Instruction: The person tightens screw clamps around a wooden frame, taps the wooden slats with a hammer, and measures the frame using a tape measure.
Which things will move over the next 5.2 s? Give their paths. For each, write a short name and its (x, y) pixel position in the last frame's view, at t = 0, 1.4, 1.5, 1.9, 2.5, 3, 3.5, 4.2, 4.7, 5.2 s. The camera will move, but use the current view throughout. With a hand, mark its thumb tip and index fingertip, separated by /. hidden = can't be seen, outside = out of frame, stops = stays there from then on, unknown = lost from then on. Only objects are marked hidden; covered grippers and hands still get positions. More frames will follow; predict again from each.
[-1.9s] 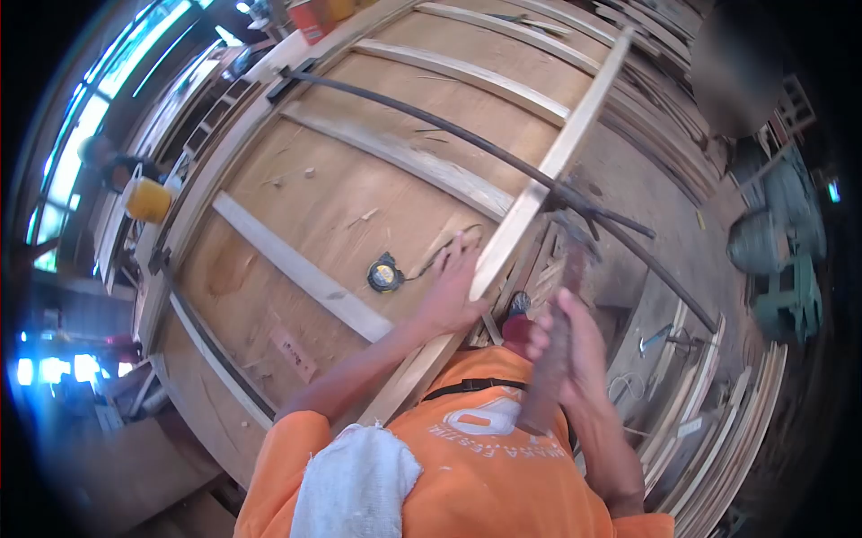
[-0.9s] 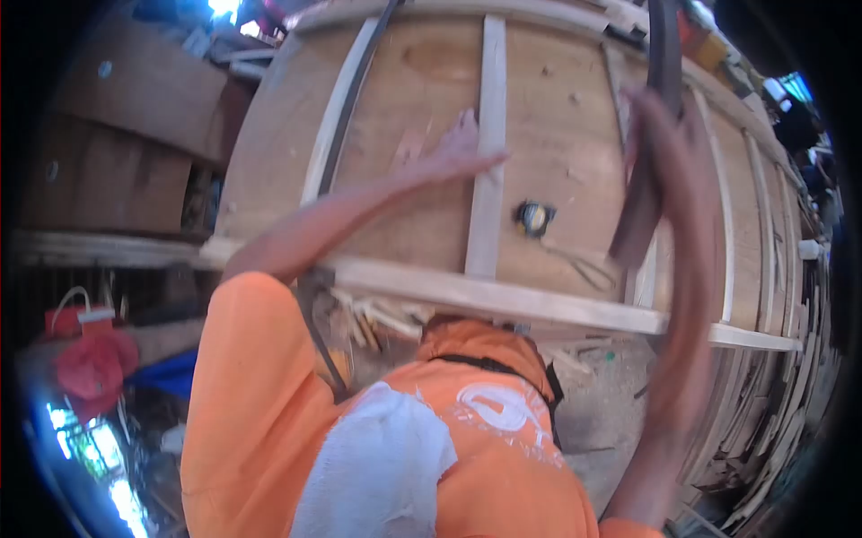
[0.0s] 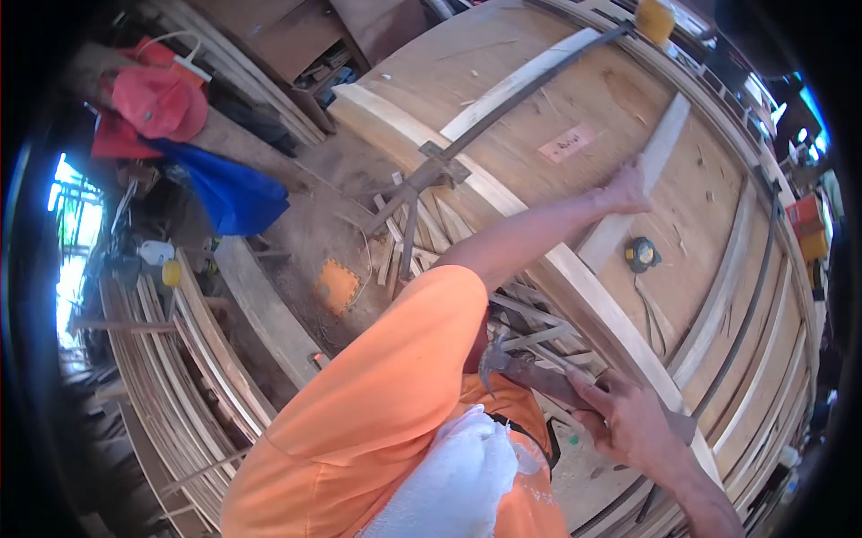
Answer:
claw hammer with dark wooden handle: (572, 391) (671, 372) (662, 377) (576, 416) (544, 436) (624, 470) (650, 508) (564, 446) (575, 449) (589, 411)
left hand: (647, 202)/(633, 147) (633, 218)/(622, 158) (635, 219)/(624, 159) (637, 218)/(629, 162) (634, 213)/(628, 164) (630, 211)/(632, 160) (641, 213)/(654, 158) (687, 356)/(710, 359) (685, 359)/(709, 361) (683, 368)/(706, 367)
right hand: (585, 418)/(576, 369) (658, 410)/(671, 368) (656, 410)/(669, 367) (580, 441)/(578, 396) (550, 449)/(549, 410) (625, 509)/(635, 478) (656, 521)/(623, 517) (603, 456)/(596, 434) (608, 458)/(600, 436) (613, 448)/(608, 432)

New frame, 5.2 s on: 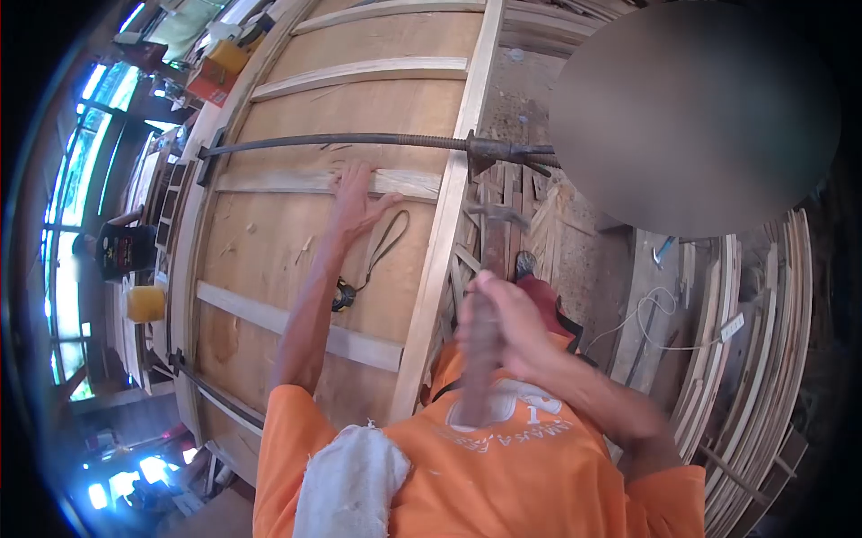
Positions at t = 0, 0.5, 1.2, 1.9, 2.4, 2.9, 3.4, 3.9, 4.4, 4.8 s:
claw hammer with dark wooden handle: (486, 307) (439, 261) (281, 267) (257, 258) (270, 282) stops
black and yellow tape measure: (342, 295) (342, 295) (342, 295) (342, 295) (329, 304) (336, 276) (400, 276) (433, 280) (481, 285) (406, 257)
left hand: (400, 192)/(382, 165) (350, 189)/(329, 163) (329, 257)/(309, 224) (252, 202)/(249, 169) (320, 276)/(307, 259) (296, 259)/(304, 250) (367, 277)/(367, 252) (314, 266)/(326, 263) (211, 226)/(226, 219) (233, 200)/(249, 195)
right hand: (507, 261)/(495, 277) (429, 264)/(434, 288) (281, 277)/(262, 251) (254, 245)/(244, 233) (329, 317)/(330, 282) (347, 295)/(321, 249) (378, 316)/(372, 241) (424, 312)/(416, 266) (462, 283)/(464, 279) (343, 240)/(356, 259)

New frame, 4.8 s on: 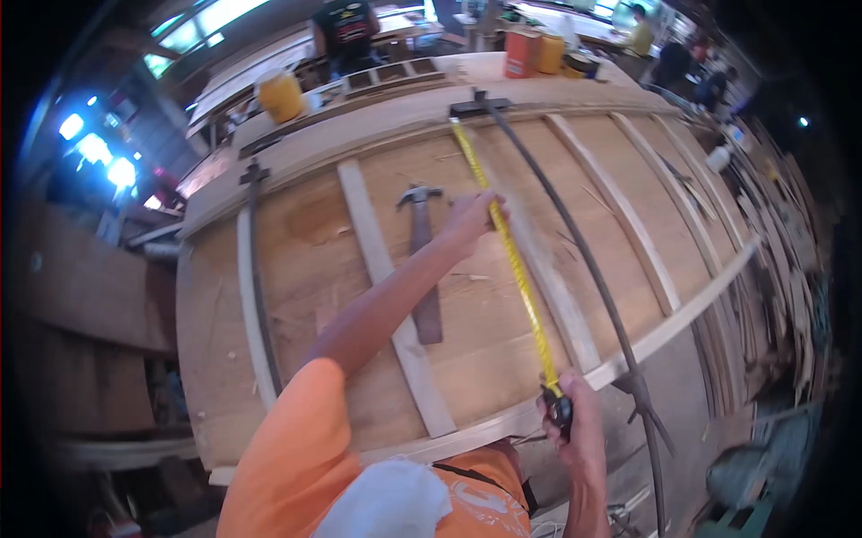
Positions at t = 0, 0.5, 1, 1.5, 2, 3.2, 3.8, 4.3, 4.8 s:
claw hammer with dark wooden handle: (423, 262) (423, 262) (423, 262) (423, 262) (423, 262) (423, 262) (421, 271) (464, 242) (646, 404)
black and yellow tape measure: (558, 409) (539, 344) (560, 377) (589, 459) (588, 460) (518, 296) (495, 277) stops
left hand: (493, 186)/(503, 199) (466, 162)/(477, 171) (467, 167)/(475, 174) (477, 179)/(483, 184) (474, 179)/(481, 182) (403, 204)/(407, 201) (364, 289)/(358, 272) (404, 301)/(391, 272) (636, 419)/(645, 386)
right hand: (563, 371)/(542, 380) (545, 310)/(528, 321) (572, 344)/(559, 355) (589, 451)/(584, 448) (591, 451)/(587, 445) (511, 266)/(529, 260) (404, 283)/(440, 261) (444, 248)/(462, 250) (787, 434)/(794, 388)

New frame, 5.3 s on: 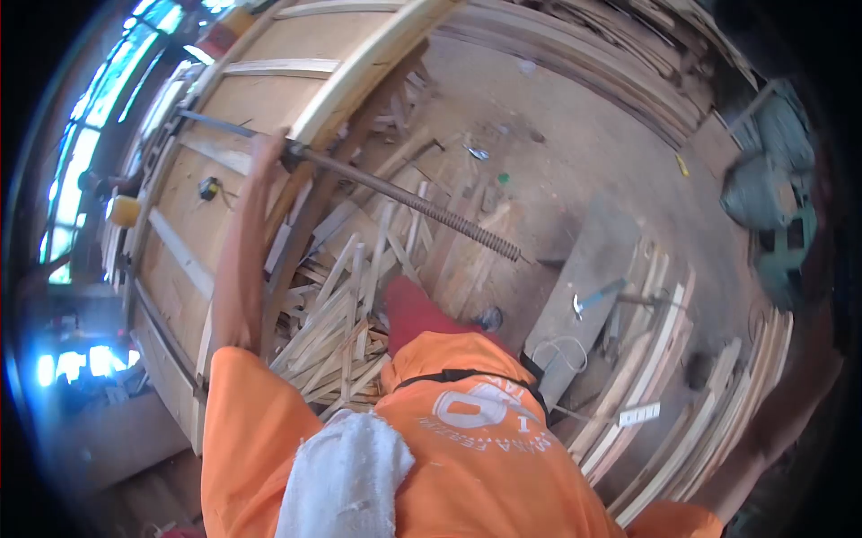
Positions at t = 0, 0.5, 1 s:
claw hammer with dark wooden handle: (364, 77) (808, 146) outside

